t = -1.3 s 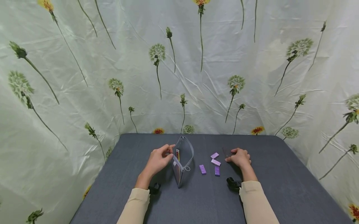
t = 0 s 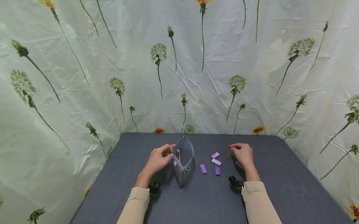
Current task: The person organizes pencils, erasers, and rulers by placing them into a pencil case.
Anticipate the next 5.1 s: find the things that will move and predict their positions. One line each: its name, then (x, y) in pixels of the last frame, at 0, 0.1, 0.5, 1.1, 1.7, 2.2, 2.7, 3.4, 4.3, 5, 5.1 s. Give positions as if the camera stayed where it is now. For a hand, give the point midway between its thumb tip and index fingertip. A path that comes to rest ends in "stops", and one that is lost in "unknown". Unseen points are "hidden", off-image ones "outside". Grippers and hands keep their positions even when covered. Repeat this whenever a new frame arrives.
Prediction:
clear plastic triangle ruler: (230, 153) (229, 152) (227, 148) (225, 142) (215, 141) (201, 145) (193, 149) (189, 154) hidden hidden hidden
right hand: (231, 147) (231, 146) (230, 143) (228, 139) (216, 139) (202, 142) (195, 145) (191, 149) (192, 147) (204, 150) (206, 151)

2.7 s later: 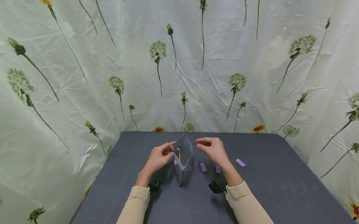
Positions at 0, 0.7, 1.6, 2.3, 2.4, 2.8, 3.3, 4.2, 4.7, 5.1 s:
right hand: (195, 144) (191, 148) (192, 146) (204, 149) (206, 150) (212, 157) (214, 160) stops

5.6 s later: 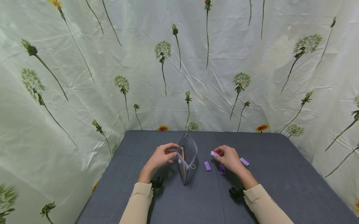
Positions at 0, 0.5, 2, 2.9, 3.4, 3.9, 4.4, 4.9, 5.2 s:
light purple eraser: (215, 154) (210, 150) (188, 152) (183, 161) stops
right hand: (214, 156) (208, 152) (187, 155) (184, 152) (200, 141) (211, 144) (217, 148) (220, 152) (220, 154)

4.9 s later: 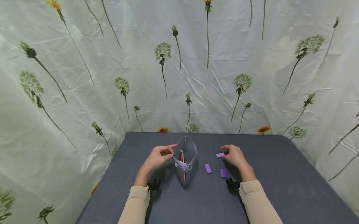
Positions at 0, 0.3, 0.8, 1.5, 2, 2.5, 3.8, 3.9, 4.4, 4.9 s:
light purple eraser: (220, 155) (220, 155) (219, 157) (218, 157) (217, 156) (216, 154) (205, 149) (204, 149) (194, 147) (186, 149)
right hand: (221, 154) (220, 156) (218, 159) (218, 160) (216, 158) (215, 155) (204, 152) (202, 152) (193, 150) (185, 152)

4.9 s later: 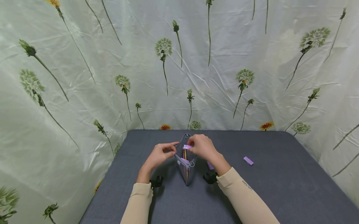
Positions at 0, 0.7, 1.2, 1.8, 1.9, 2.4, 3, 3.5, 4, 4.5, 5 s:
light purple eraser: (188, 147) (186, 148) (185, 156) stops
right hand: (187, 149) (185, 151) (186, 147) (199, 145) (200, 145) (208, 151) (218, 160) (221, 169) stops

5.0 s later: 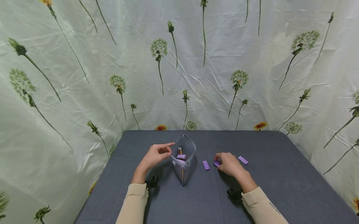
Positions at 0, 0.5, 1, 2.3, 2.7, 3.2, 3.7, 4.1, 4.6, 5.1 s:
dark purple eraser: (217, 164) (216, 161) (214, 158) (189, 150) (184, 153) (183, 155) (182, 170) stops
right hand: (216, 166) (214, 162) (212, 160) (187, 153) (182, 156) (181, 157) (183, 150) (196, 148) (206, 153) (205, 160)

